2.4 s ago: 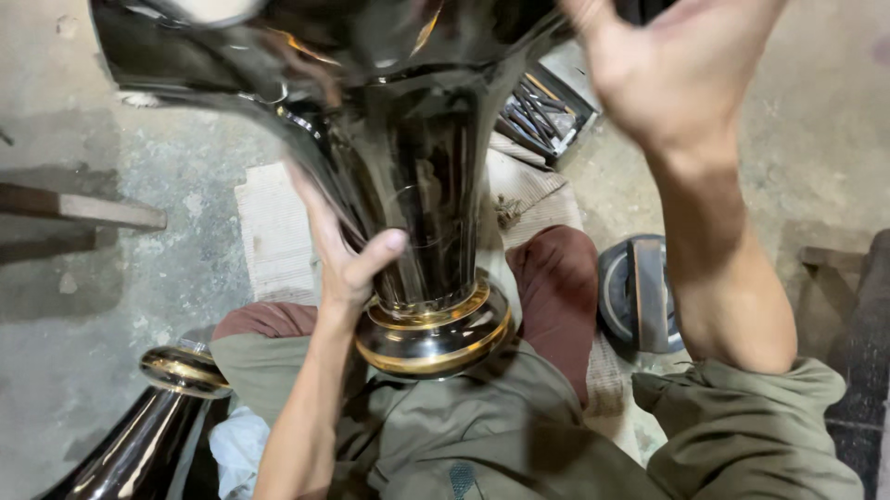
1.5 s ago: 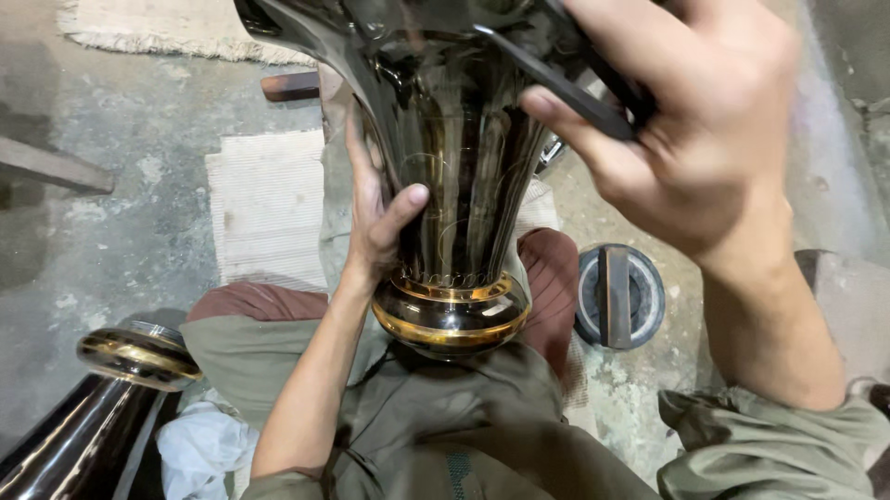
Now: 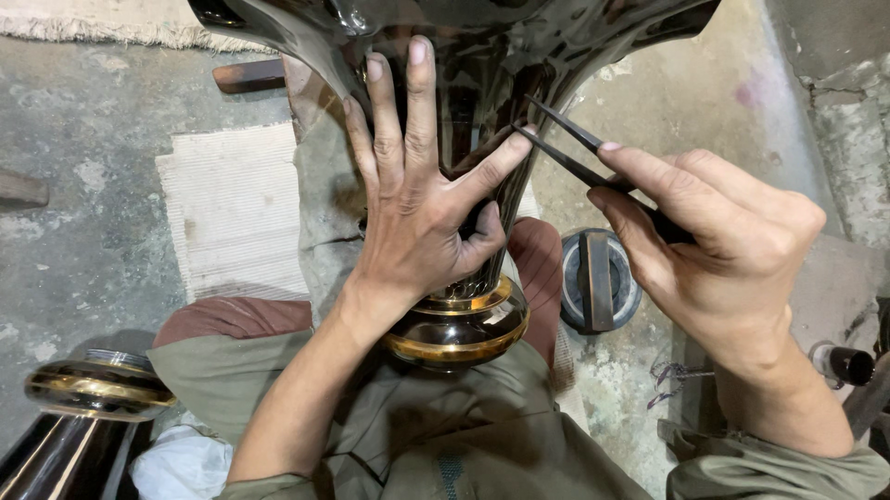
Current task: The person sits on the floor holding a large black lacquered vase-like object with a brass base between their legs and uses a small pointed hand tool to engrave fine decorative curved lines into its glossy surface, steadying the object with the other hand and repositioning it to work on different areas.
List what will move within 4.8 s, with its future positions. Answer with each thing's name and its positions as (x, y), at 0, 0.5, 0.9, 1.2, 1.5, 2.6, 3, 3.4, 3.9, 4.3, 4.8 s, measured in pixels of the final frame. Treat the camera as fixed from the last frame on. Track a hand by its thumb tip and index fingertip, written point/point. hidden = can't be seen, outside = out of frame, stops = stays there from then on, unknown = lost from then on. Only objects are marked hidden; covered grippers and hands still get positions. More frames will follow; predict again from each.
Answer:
two-pronged metal divider compass: (612, 174) (611, 171) (613, 166) (583, 151) (559, 142) (565, 147) (565, 147) (559, 164) (581, 175) (586, 163) (571, 169)
left hand: (487, 200)/(529, 140) (495, 200)/(537, 138) (496, 197)/(539, 130) (494, 193)/(539, 127) (501, 193)/(545, 123) (505, 177)/(542, 121) (508, 179)/(536, 144) (520, 190)/(537, 176) (511, 205)/(489, 175) (514, 206)/(515, 102) (507, 206)/(522, 120)
right hand: (596, 184)/(610, 144) (600, 187)/(612, 145) (604, 183)/(615, 139) (609, 182)/(600, 139) (607, 189)/(567, 139) (622, 183)/(543, 148) (592, 178)/(531, 128) (573, 202)/(532, 142) (623, 214)/(561, 179) (601, 219)/(587, 174) (562, 219)/(596, 140)

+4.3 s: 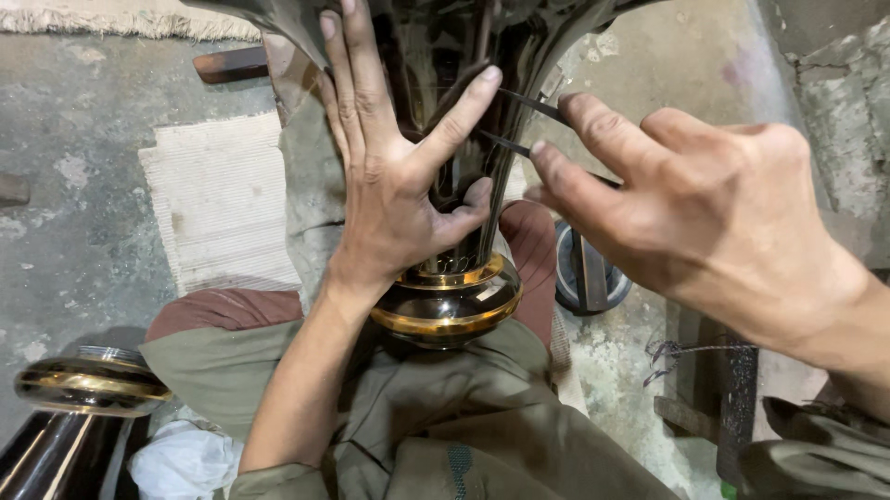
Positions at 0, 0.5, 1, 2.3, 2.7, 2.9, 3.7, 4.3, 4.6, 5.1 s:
two-pronged metal divider compass: (556, 136) (542, 141) (530, 139) (496, 100) (496, 100) (491, 100) (492, 97) (484, 98) (481, 98) (506, 105)
left hand: (494, 181)/(490, 80) (487, 182)/(497, 98) (481, 179)/(390, 49) (504, 181)/(426, 66) (507, 184)/(426, 68) (508, 183)/(426, 70) (505, 181)/(423, 69) (502, 179)/(421, 66) stops
right hand: (571, 189)/(557, 146) (534, 188)/(564, 113) (540, 193)/(559, 119) (565, 152)/(566, 135) (564, 147)/(566, 136) (557, 147)/(560, 135) (553, 139)/(556, 131) (555, 159)/(564, 144) (560, 159)/(546, 123) (549, 194)/(538, 124)

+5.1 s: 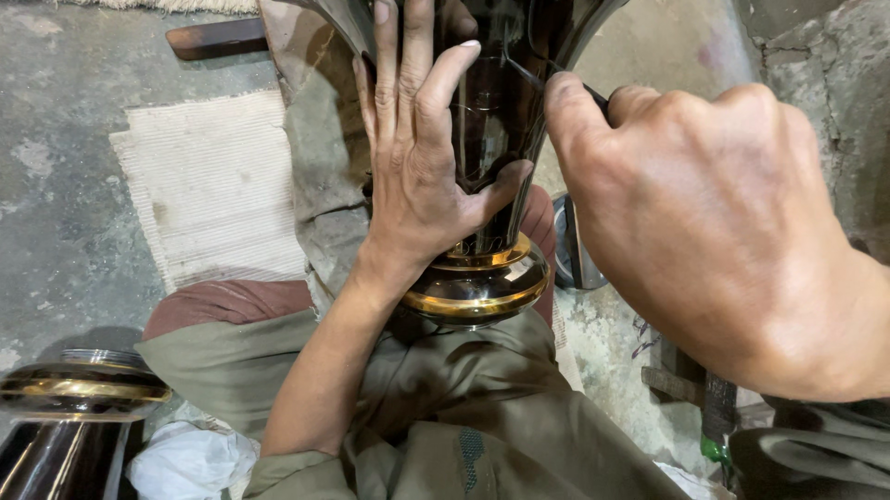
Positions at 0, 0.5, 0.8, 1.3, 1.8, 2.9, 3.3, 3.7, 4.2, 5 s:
large black flared vase with brass-banded base: (473, 104) (473, 101) (472, 97) (475, 95) (461, 100) (462, 95) (462, 89) (464, 75) stops
two-pronged metal divider compass: (559, 83) (574, 113) (580, 118) (583, 109) (586, 88) (562, 62) (618, 114) (592, 105) stops
left hand: (529, 161)/(460, 46) (508, 161)/(458, 56) (506, 168)/(502, 56) (507, 164)/(536, 70) (494, 170)/(507, 83) (479, 168)/(464, 62) (488, 165)/(496, 118) (485, 149)/(523, 86) (484, 147)/(518, 83) (486, 145)/(515, 83)
right hand: (598, 169)/(590, 101) (581, 177)/(563, 96) (605, 182)/(569, 120) (603, 148)/(599, 77) (612, 129)/(562, 70) (650, 98)/(659, 96) (608, 124)/(609, 93) (597, 108)/(603, 87) (579, 121)/(602, 79) (581, 119)/(604, 79)

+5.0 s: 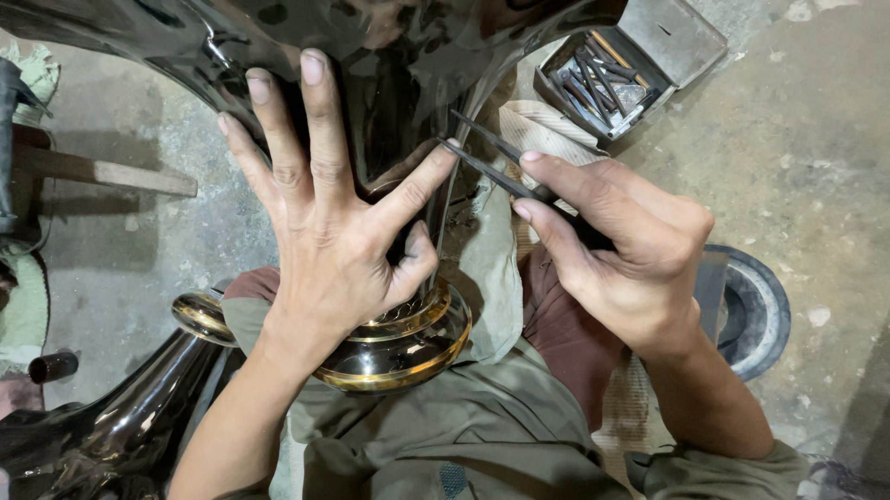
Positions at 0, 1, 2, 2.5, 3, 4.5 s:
two-pronged metal divider compass: (535, 182) (532, 181) (460, 175) (462, 182) (465, 181) (506, 179)
right hand: (526, 202)/(536, 156) (524, 199)/(533, 154) (501, 213)/(477, 176) (497, 214)/(468, 176) (500, 218)/(460, 176) (528, 199)/(510, 155)

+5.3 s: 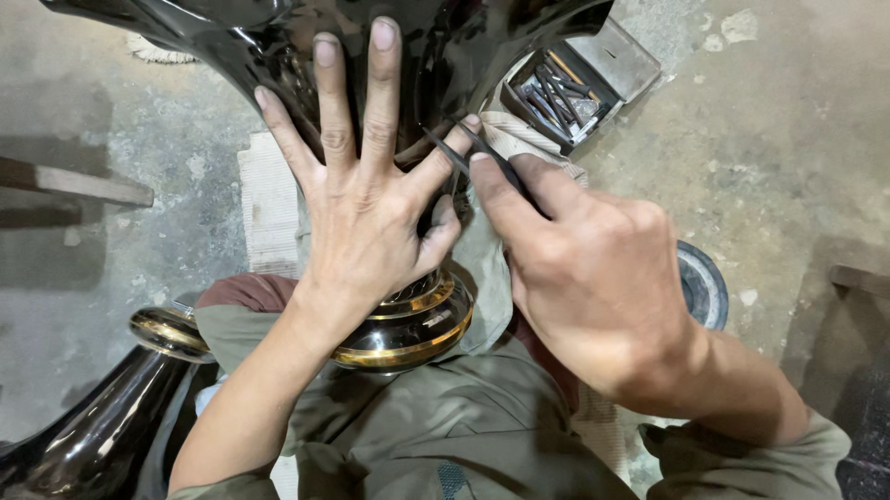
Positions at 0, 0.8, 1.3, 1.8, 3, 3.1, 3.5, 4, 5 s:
large black flared vase with brass-banded base: (396, 132) (393, 130) (384, 135) (390, 134) (393, 131) (392, 132) (391, 132) (395, 132) (347, 115)
two-pronged metal divider compass: (481, 156) (475, 155) (489, 166) (489, 173) (512, 133) (513, 132) (516, 132) (515, 133) outside
left hand: (435, 210)/(464, 144) (440, 204)/(449, 166) (400, 192)/(357, 112) (402, 198)/(240, 102) (407, 204)/(244, 101) (407, 204)/(245, 103) (406, 205)/(247, 107) (411, 205)/(248, 102) (344, 213)/(286, 95)
right hand: (512, 211)/(487, 161) (506, 211)/(474, 151) (515, 203)/(484, 175) (496, 211)/(502, 155) (528, 146)/(512, 132) (525, 144)/(510, 131) (547, 125)/(511, 121) (539, 130)/(519, 123) outside

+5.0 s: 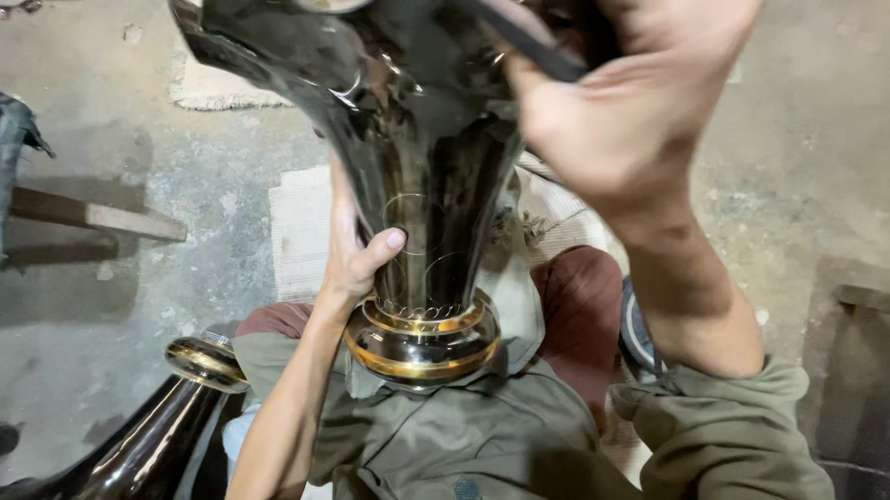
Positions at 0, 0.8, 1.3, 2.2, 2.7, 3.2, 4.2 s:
large black flared vase with brass-banded base: (417, 156) (392, 170) (401, 171) (416, 176) (416, 177) (415, 175) (414, 166)
two-pronged metal divider compass: (535, 44) (319, 99) (549, 180) (532, 201) (529, 197) (524, 195) (511, 182)
left hand: (401, 241)/(344, 139) (375, 231)/(362, 145) (464, 231)/(428, 172) (460, 242)/(480, 173) (460, 245)/(478, 172) (459, 242)/(478, 172) (456, 235)/(476, 164)
right hand: (514, 3)/(533, 30) (365, 98)/(354, 72) (537, 206)/(567, 136) (533, 211)/(546, 179) (528, 210)/(540, 180) (527, 211)/(534, 182) (524, 207)/(523, 173)

